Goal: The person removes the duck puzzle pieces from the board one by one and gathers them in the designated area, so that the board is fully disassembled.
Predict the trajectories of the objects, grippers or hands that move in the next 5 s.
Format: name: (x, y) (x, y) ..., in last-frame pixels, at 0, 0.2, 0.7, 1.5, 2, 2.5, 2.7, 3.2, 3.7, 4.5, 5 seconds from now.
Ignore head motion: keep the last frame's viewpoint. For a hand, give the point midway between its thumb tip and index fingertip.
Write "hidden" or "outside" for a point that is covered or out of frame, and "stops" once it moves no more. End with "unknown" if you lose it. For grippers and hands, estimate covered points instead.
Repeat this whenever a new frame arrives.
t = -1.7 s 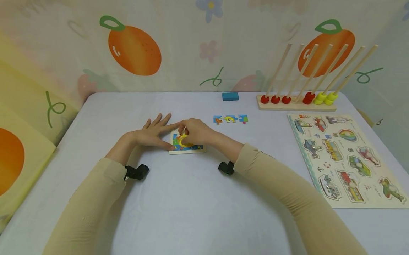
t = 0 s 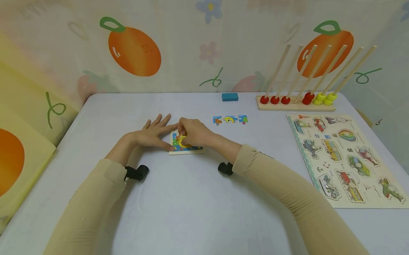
blue and yellow puzzle piece: (177, 137) (177, 137) (177, 137) (181, 130) (191, 123) (200, 118) (204, 117) (212, 117) (217, 120) (217, 128) (217, 130)
thin wooden toothpick: hidden (182, 132) (182, 129) (186, 122) (196, 117) (206, 110) (210, 110) (218, 109) (223, 112) (225, 117) (225, 121)
right hand: (178, 138) (178, 136) (177, 132) (180, 127) (191, 121) (199, 116) (203, 115) (210, 115) (214, 118) (215, 126) (216, 127)

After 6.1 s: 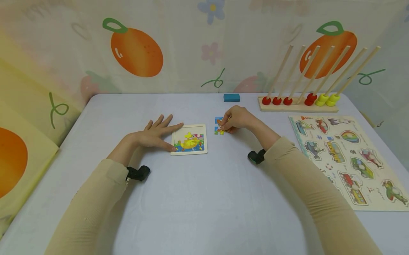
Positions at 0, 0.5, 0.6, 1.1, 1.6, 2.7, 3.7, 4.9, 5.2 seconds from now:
thin wooden toothpick: (226, 122) (226, 119) (225, 118) (212, 120) (201, 125) (191, 130) stops
right hand: (218, 128) (218, 124) (216, 124) (204, 125) (193, 130) (185, 140) (185, 140) (184, 137) (183, 136)

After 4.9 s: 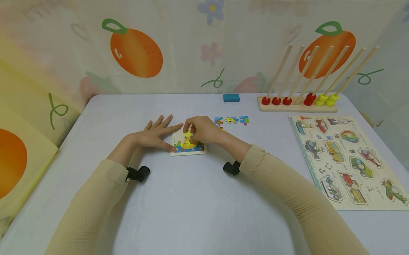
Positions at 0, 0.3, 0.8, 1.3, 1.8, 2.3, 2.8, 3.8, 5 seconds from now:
yellow puzzle piece: (188, 136) (188, 135) (188, 130) (194, 122) (211, 118) (223, 118) (229, 122) (232, 130) (232, 132)
thin wooden toothpick: (189, 129) (190, 128) (190, 122) (196, 113) (214, 107) (227, 108) (234, 110) (234, 117) (235, 120)
right hand: (184, 137) (183, 136) (184, 129) (190, 119) (207, 114) (219, 114) (226, 117) (227, 126) (227, 127)

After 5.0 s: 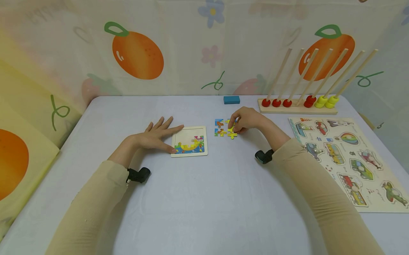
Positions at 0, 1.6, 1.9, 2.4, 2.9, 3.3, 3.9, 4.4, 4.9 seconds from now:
thin wooden toothpick: (235, 122) (225, 121) (219, 122) (210, 128) (206, 130) (197, 133) (196, 136) hidden hidden
right hand: (227, 129) (216, 128) (211, 129) (204, 132) (195, 134) (192, 136) (191, 140) stops

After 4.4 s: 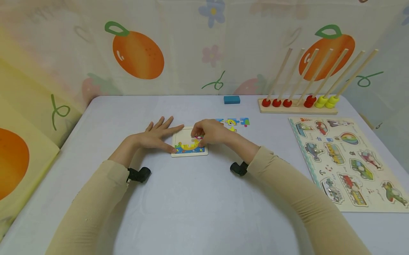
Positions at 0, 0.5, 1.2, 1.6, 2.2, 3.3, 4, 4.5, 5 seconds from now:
pink and yellow puzzle piece: (198, 140) (198, 140) (198, 140) (199, 138) (199, 138) (202, 132) (216, 123) (229, 118) (237, 119)
thin wooden toothpick: hidden hidden (195, 135) (196, 131) (197, 131) (205, 122) (218, 114) (230, 110) (239, 110)
right hand: (192, 141) (192, 141) (192, 141) (192, 140) (192, 139) (197, 130) (210, 122) (221, 117) (232, 115)

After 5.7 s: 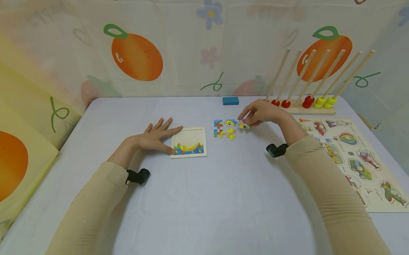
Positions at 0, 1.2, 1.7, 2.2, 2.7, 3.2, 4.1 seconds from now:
pink and yellow puzzle piece: (243, 125) (245, 133) stops
thin wooden toothpick: (247, 115) (247, 122) (249, 122) (250, 122) (246, 118) (231, 119) (206, 131)
right hand: (238, 122) (238, 129) (240, 130) (241, 131) (238, 125) (223, 124) (198, 133)

